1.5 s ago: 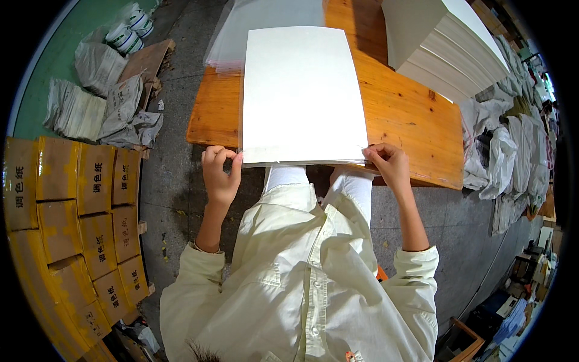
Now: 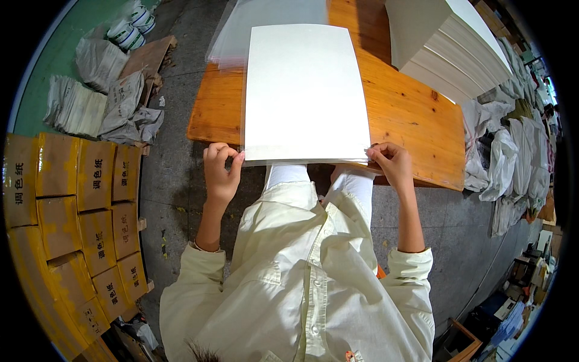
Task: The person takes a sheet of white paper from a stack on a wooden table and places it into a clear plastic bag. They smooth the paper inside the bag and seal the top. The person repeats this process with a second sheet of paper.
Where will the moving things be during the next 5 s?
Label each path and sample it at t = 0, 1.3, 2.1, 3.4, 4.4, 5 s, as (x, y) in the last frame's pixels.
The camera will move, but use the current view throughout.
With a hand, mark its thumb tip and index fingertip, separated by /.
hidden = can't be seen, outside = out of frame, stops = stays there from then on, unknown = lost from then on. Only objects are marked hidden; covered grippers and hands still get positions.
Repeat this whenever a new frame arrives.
left hand: (242, 154)/(234, 156) (248, 154)/(240, 149) (230, 180)/(213, 160) (246, 143)/(238, 146) stops
right hand: (369, 151)/(372, 154) (378, 151)/(383, 141) (389, 178)/(396, 162) (371, 145)/(372, 145) stops

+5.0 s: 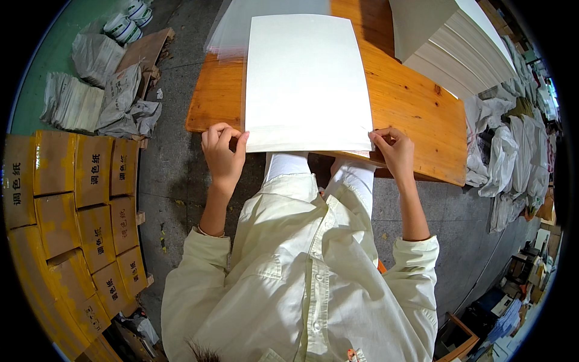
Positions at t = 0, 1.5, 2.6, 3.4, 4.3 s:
white paper pack in clear plastic bag: (308, 81) (309, 70) outside (346, 85) (344, 80)
left hand: (246, 134)/(238, 137) (243, 119)/(253, 110) outside (278, 144)/(277, 144) (272, 121)/(274, 128)
right hand: (373, 135)/(377, 136) (406, 119)/(401, 114) (501, 35)/(487, 31) (398, 167)/(396, 165) (396, 154)/(393, 155)

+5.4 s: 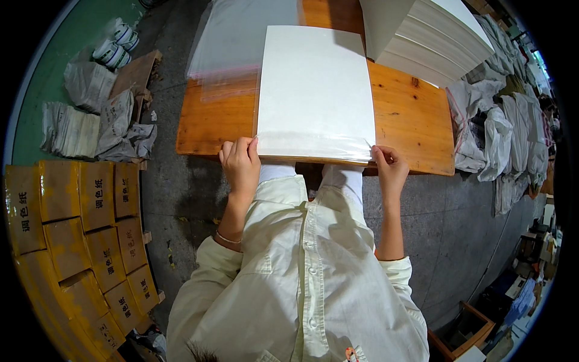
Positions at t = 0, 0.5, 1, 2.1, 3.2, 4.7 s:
left hand: (256, 141)/(253, 144) (256, 140)/(253, 142) (264, 145)/(270, 141) unknown
right hand: (377, 149)/(377, 149) (376, 147)/(381, 148) (368, 151)/(363, 144) (371, 168)/(369, 140) (453, 108)/(458, 103) (473, 141)/(480, 145)

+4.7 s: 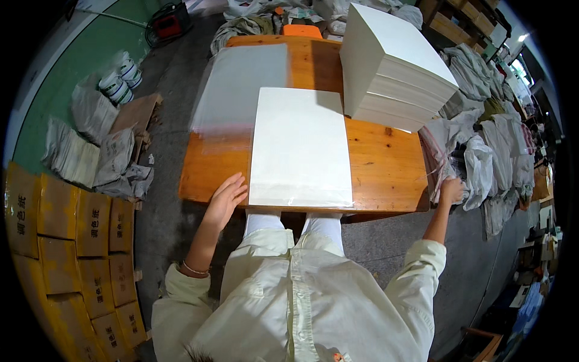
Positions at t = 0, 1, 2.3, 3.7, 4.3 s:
white paper pack in clear plastic bag: (300, 146) (298, 109) (310, 83) (310, 78) (301, 76)
left hand: (234, 180)/(241, 175) (248, 155)/(249, 138) (201, 106)/(193, 99) (233, 99)/(221, 84) (353, 90)/(348, 98)
right hand: (448, 175)/(455, 177) (350, 161)/(346, 151) (347, 110)/(343, 108) (349, 110)/(357, 105) (435, 123)/(420, 118)

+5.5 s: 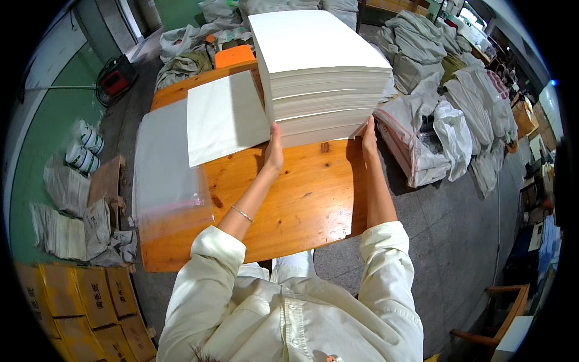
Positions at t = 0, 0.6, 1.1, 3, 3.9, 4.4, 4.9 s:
tall stack of white paper: (320, 80) (307, 83) stops
left hand: (272, 126)/(269, 122) (267, 101)/(258, 90) (245, 99)/(240, 81) (265, 56)/(272, 53) (286, 69)/(277, 56) (288, 67)/(279, 56) (286, 72)/(274, 54)
right hand: (370, 116)/(362, 119) (367, 67)/(368, 54) (343, 61)/(346, 49) (300, 56)/(303, 59) (304, 67)/(298, 58) (304, 69)/(299, 54) (306, 58)/(299, 48)

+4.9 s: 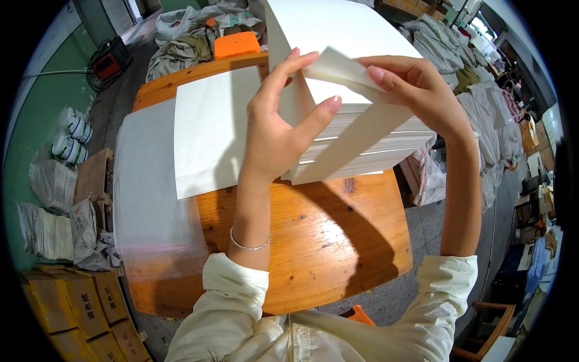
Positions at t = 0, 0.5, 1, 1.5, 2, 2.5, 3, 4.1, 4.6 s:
left hand: (337, 102)/(316, 63) (330, 91)/(296, 48) (321, 97)/(285, 45) (296, 83)/(280, 42) (295, 81)/(280, 42) unknown
right hand: (369, 82)/(355, 59) (360, 97)/(353, 75) (372, 74)/(344, 58) (364, 102)/(349, 69) (376, 65)/(353, 53) (365, 101)/(347, 71) (370, 84)/(347, 65) (373, 78)/(352, 56) (364, 101)/(348, 66)

